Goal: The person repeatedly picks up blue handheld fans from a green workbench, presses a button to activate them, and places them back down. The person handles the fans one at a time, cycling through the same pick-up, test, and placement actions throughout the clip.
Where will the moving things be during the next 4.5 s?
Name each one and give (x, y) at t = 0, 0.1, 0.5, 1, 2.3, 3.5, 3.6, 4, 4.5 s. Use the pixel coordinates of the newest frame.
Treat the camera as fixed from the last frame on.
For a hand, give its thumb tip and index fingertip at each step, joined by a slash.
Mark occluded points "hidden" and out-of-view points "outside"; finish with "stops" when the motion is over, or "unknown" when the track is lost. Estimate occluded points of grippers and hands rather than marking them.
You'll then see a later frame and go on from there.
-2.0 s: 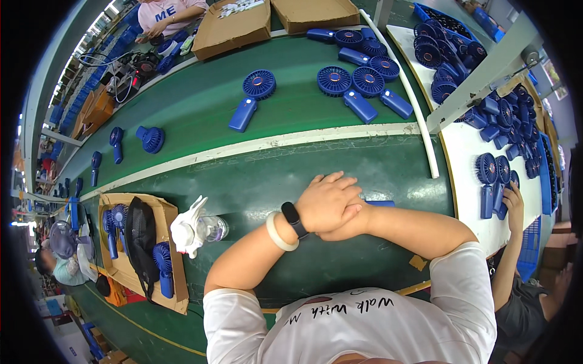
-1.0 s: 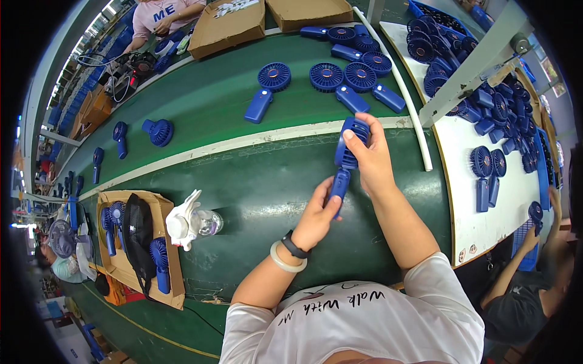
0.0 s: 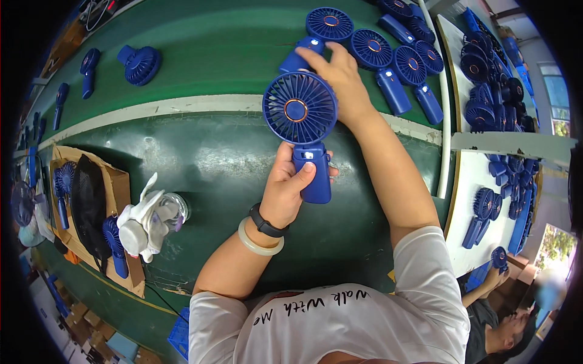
blue handheld fan: (303, 132) (304, 133) (304, 131) (293, 125) (278, 138) (286, 131) (287, 130) (274, 133) (274, 131)
blue handheld fan: (318, 38) (314, 38) (324, 48) (390, 108) (393, 124) (358, 112) (358, 115) (348, 114) (347, 125)
blue handheld fan: (380, 66) (380, 66) (380, 66) (380, 66) (380, 66) (380, 66) (380, 66) (380, 66) (381, 91)
left hand: (313, 161)/(312, 136) (313, 162)/(311, 138) (315, 161)/(312, 135) (324, 172)/(299, 131) (320, 190)/(313, 151) (323, 187)/(309, 143) (324, 190)/(311, 144) (315, 187)/(300, 130) (302, 183)/(292, 124)
right hand: (306, 75)/(308, 57) (284, 77)/(289, 60) (336, 72)/(332, 59) (404, 125)/(361, 108) (351, 139)/(348, 121) (318, 140)/(316, 125) (320, 137)/(315, 123) (351, 111)/(364, 89) (413, 121)/(369, 101)

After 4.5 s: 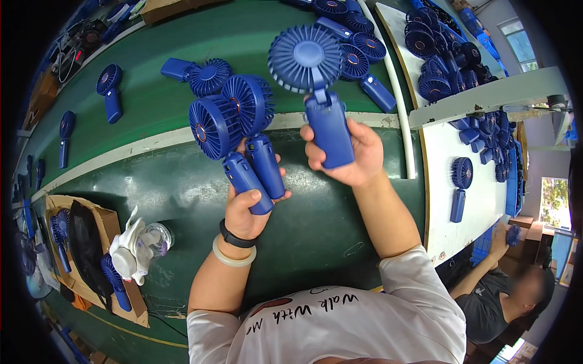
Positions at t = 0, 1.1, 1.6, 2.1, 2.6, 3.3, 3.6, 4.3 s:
blue handheld fan: (228, 151) (229, 154) (223, 161) (227, 163) (216, 178) (230, 175) (236, 177) (422, 167)
blue handheld fan: (255, 130) (259, 133) (254, 138) (258, 140) (247, 154) (263, 151) (261, 141) (438, 180)
blue handheld fan: (316, 91) (305, 117) (306, 119) (309, 118) (283, 139) (290, 130) (277, 123) (465, 199)
blue handheld fan: (110, 90) (110, 90) (110, 90) (110, 90) (110, 90) (110, 90) (110, 90) (194, 53)
left hand: (258, 192)/(246, 142) (259, 198)/(247, 145) (268, 202)/(267, 150) (275, 205)/(268, 149) (259, 222)/(277, 160) (277, 216)/(286, 160) (293, 210)/(281, 162) (216, 77)/(204, 73)
right hand: (352, 110)/(307, 104) (304, 143)/(298, 124) (304, 142)/(298, 125) (306, 142)/(301, 125) (291, 184)/(294, 144) (295, 153)/(295, 134) (282, 192)/(286, 131) (452, 208)/(417, 174)

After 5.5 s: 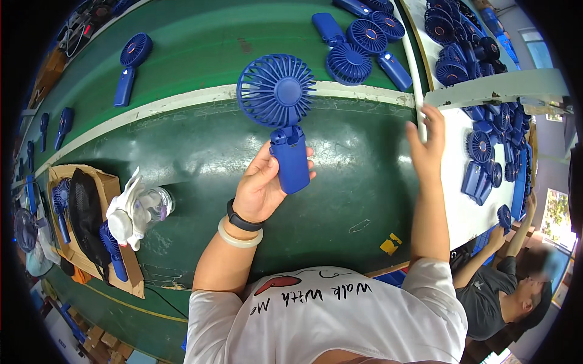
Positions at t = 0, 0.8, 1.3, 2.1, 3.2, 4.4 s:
blue handheld fan: (282, 118) (254, 128) (264, 131) (267, 131) (272, 132) (193, 153)
blue handheld fan: (342, 51) (293, 58) (384, 131) (324, 88) (332, 98) (303, 152)
left hand: (274, 157)/(291, 134) (281, 153)/(280, 130) (285, 153)/(285, 132) (282, 155)/(282, 132) (281, 157)/(278, 136) (305, 187)/(311, 153)
right hand: (408, 125)/(422, 106) (304, 73)/(315, 44) (403, 139)/(408, 127) (363, 102)/(320, 98) (331, 120)/(325, 106) (356, 71)/(365, 46)

